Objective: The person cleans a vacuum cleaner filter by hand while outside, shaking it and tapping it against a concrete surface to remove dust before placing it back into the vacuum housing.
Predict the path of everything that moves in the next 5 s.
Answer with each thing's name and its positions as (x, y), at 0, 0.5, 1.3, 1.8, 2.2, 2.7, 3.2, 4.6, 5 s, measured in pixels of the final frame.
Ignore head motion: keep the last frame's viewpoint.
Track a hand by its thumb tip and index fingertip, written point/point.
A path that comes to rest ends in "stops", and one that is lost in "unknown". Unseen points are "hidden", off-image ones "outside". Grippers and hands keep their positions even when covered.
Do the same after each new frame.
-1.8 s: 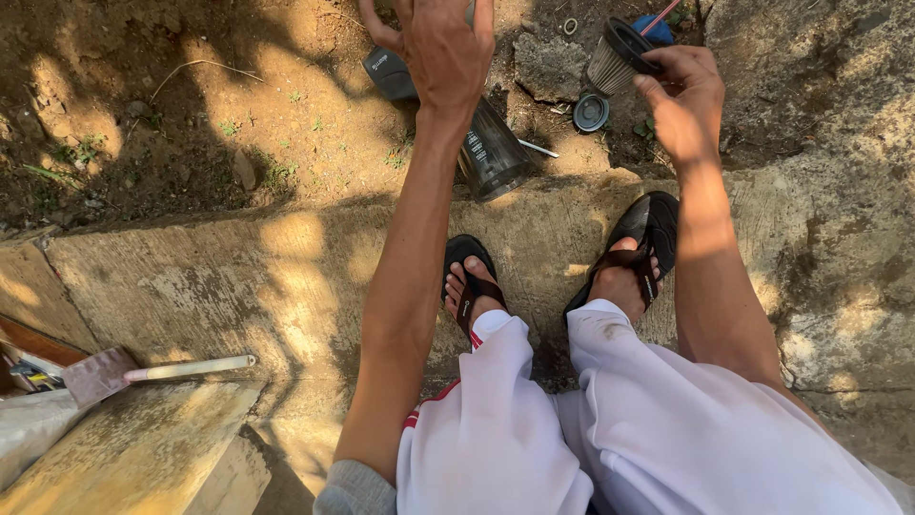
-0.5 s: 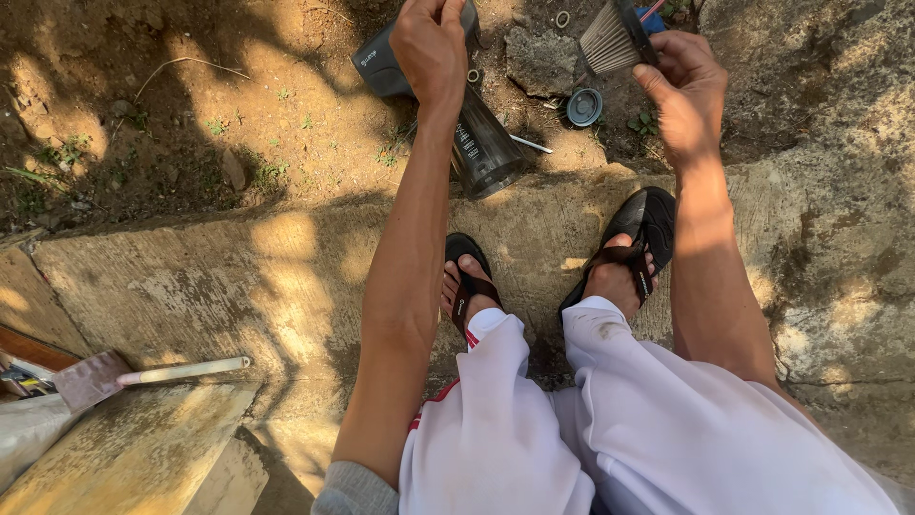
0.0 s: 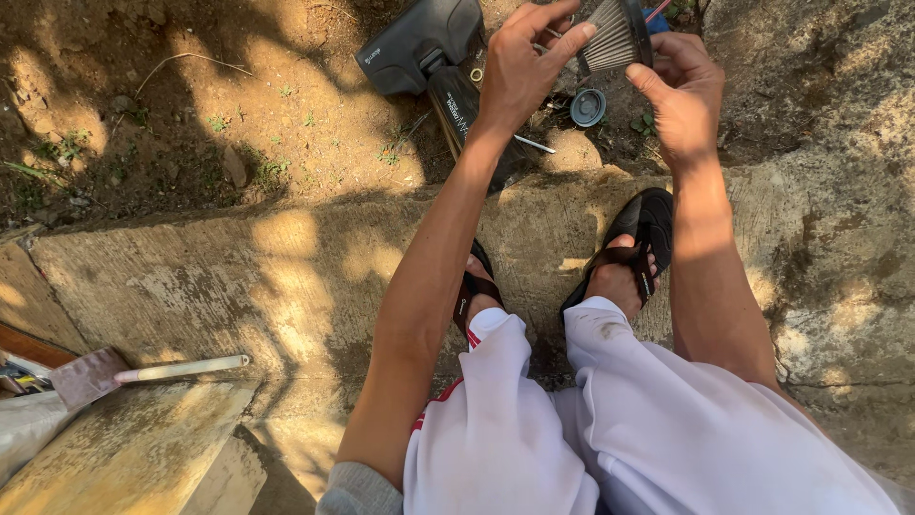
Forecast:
conical pleated vacuum filter with black rim: (615, 34) (609, 39) (617, 39) (594, 24) (572, 34) (573, 9) (553, 9) (533, 33) (581, 2)
left hand: (586, 36)/(578, 6) (549, 23)/(545, 29) (573, 23)/(573, 30) (502, 30)/outside (479, 29)/(419, 3) (473, 32)/(416, 11) (474, 36)/(420, 17) (484, 40)/outside (475, 34)/(451, 7)
right hand: (630, 69)/(640, 46) (630, 60)/(633, 43) (655, 45)/(637, 40) (594, 48)/(600, 30) (593, 57)/(585, 42) (581, 40)/(574, 25) (562, 53)/(557, 40) (570, 55)/(553, 73) (595, 14)/(585, 33)

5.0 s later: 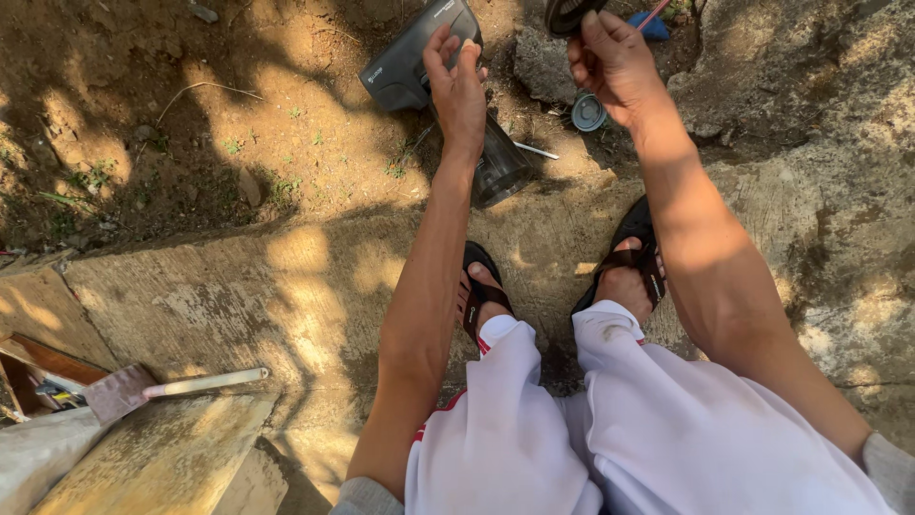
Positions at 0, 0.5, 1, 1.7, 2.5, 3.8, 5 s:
conical pleated vacuum filter with black rim: (572, 13) (540, 37) (551, 35) (525, 44) (539, 27) (544, 14) (552, 37)
left hand: (470, 50)/(446, 25) (460, 53)/(435, 38) (458, 53)/(434, 38) (468, 53)/(451, 36) (474, 45)/(457, 15) (514, 50)/outside (468, 39)/(447, 19)
right hand: (586, 24)/(578, 43) (563, 39)/(566, 60) (572, 37)/(577, 56) (556, 52)/(566, 56) (566, 47)/(567, 41) (590, 12)/outside (573, 40)/(577, 46)

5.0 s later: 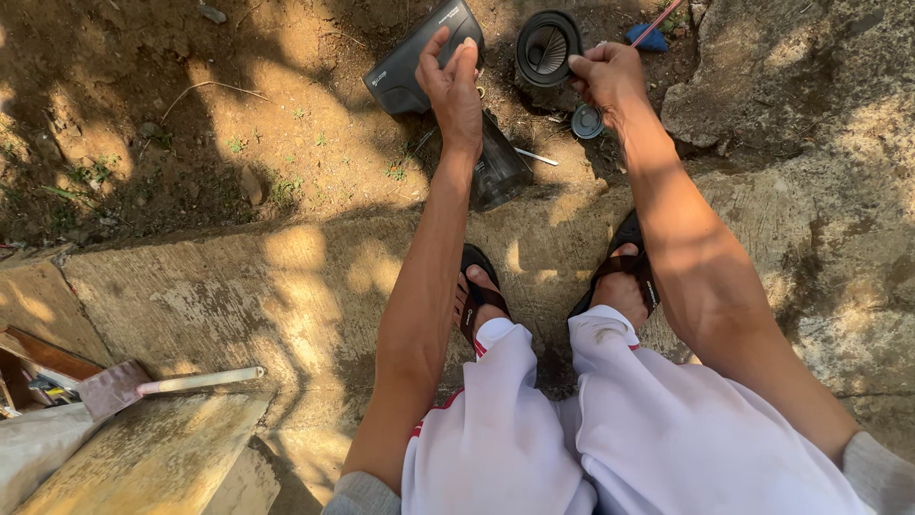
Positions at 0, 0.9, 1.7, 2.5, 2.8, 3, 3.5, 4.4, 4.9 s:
conical pleated vacuum filter with black rim: (548, 47) (532, 23) (563, 33) (556, 37) (540, 50) (553, 34) (545, 31) (525, 45) (541, 45)
left hand: (465, 48)/(445, 28) (488, 39)/(496, 19) (453, 45)/(443, 24) (459, 46)/(447, 28) (438, 52)/(426, 41) (417, 71)/(390, 80) (464, 118)/(471, 128) (476, 124)/(460, 135) (473, 127)/(456, 140)
right hand: (568, 50)/(571, 56) (585, 40)/(571, 33) (578, 59)/(578, 53) (583, 56)/(582, 56) (576, 54)/(580, 44) (572, 45)/(576, 37) (566, 39)/(571, 25) (557, 54)/(563, 53) (560, 66)/(568, 73)

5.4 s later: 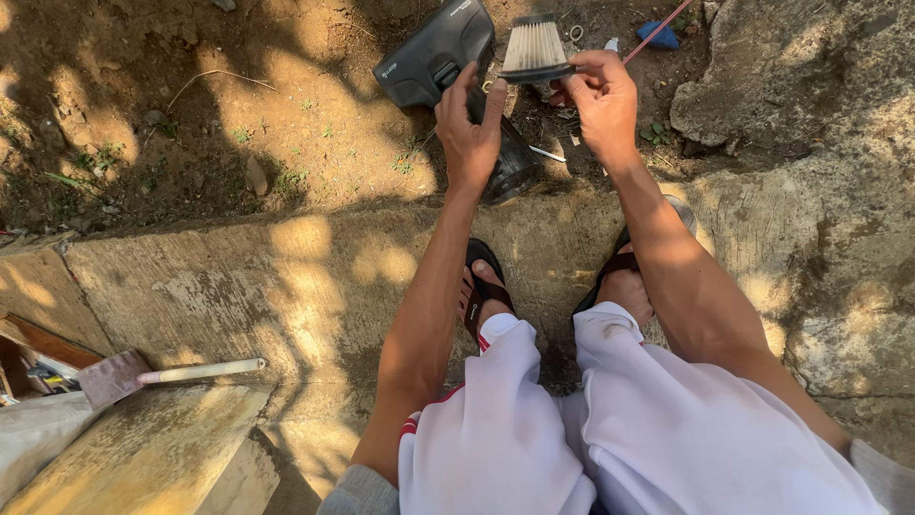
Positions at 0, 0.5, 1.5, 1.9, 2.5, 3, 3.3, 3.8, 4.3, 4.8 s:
conical pleated vacuum filter with black rim: (535, 51) (519, 74) (578, 34) (561, 35) (548, 73) (561, 47) (580, 25) (559, 48) (568, 28) (568, 42)
left hand: (499, 92)/(476, 72) (486, 91)/(487, 56) (460, 90)/(421, 87) (459, 96)/(425, 99) (466, 107)/(433, 113) (480, 111)/(449, 129) (482, 110)/(453, 127) (482, 110)/(461, 130) (471, 110)/(489, 119) (410, 38)/(450, 30)
right hand: (564, 80)/(571, 66) (554, 82)/(555, 69) (596, 69)/(595, 76) (590, 62)/(589, 54) (571, 72)/(587, 66) (575, 71)/(582, 80) (588, 58)/(593, 67) (578, 62)/(581, 68) (589, 56)/(593, 63) (592, 64)/(593, 74)

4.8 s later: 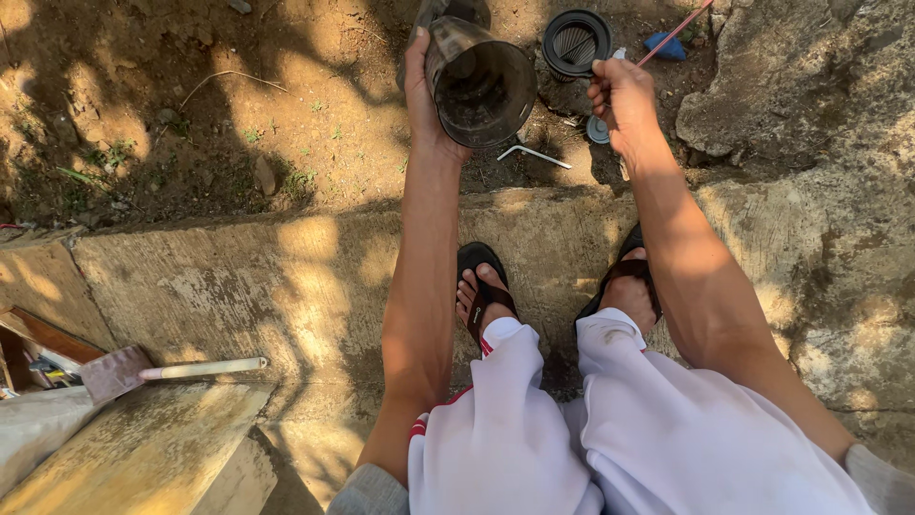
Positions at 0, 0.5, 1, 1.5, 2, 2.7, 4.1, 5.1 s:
conical pleated vacuum filter with black rim: (575, 43) (576, 35) (580, 45) (562, 50) (571, 49) (544, 139) (516, 199) hidden
dark vacuum dust housing with floor nozzle: (467, 74) (382, 34) (423, 88) (392, 61) (380, 63) (408, 77) (469, 135) hidden
left hand: (419, 35)/(458, 28) (473, 74)/(395, 40) (485, 40)/(448, 17) (465, 60)/(410, 41) (448, 65)/(380, 55) (398, 57)/(427, 48) (442, 106)/(485, 101) unknown
right hand: (597, 65)/(598, 75) (591, 65)/(597, 72) (594, 71)/(597, 80) (583, 59)/(590, 68) (600, 64)/(601, 76) (596, 108)/(585, 108) (525, 232)/(486, 213) unknown

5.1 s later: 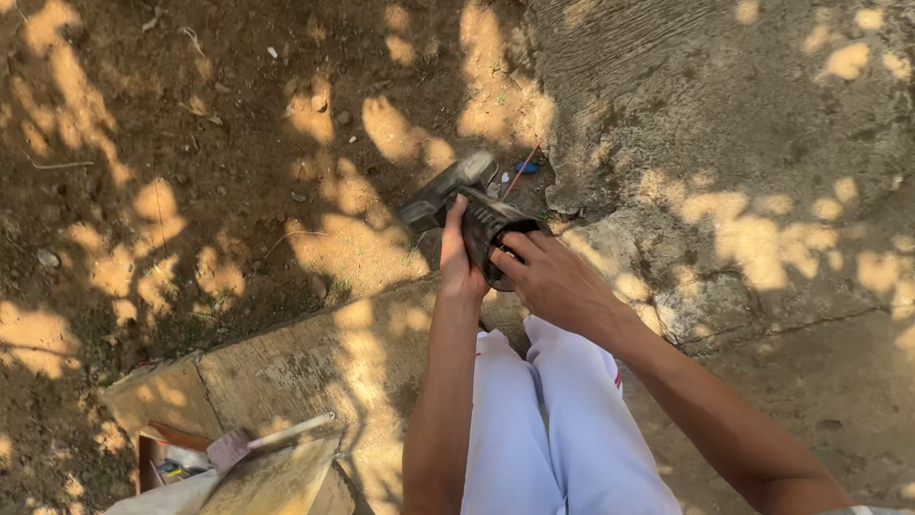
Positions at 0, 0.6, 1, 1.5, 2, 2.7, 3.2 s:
conical pleated vacuum filter with black rim: (512, 245) hidden hidden hidden hidden hidden outside
dark vacuum dust housing with floor nozzle: (473, 213) hidden hidden hidden hidden outside outside

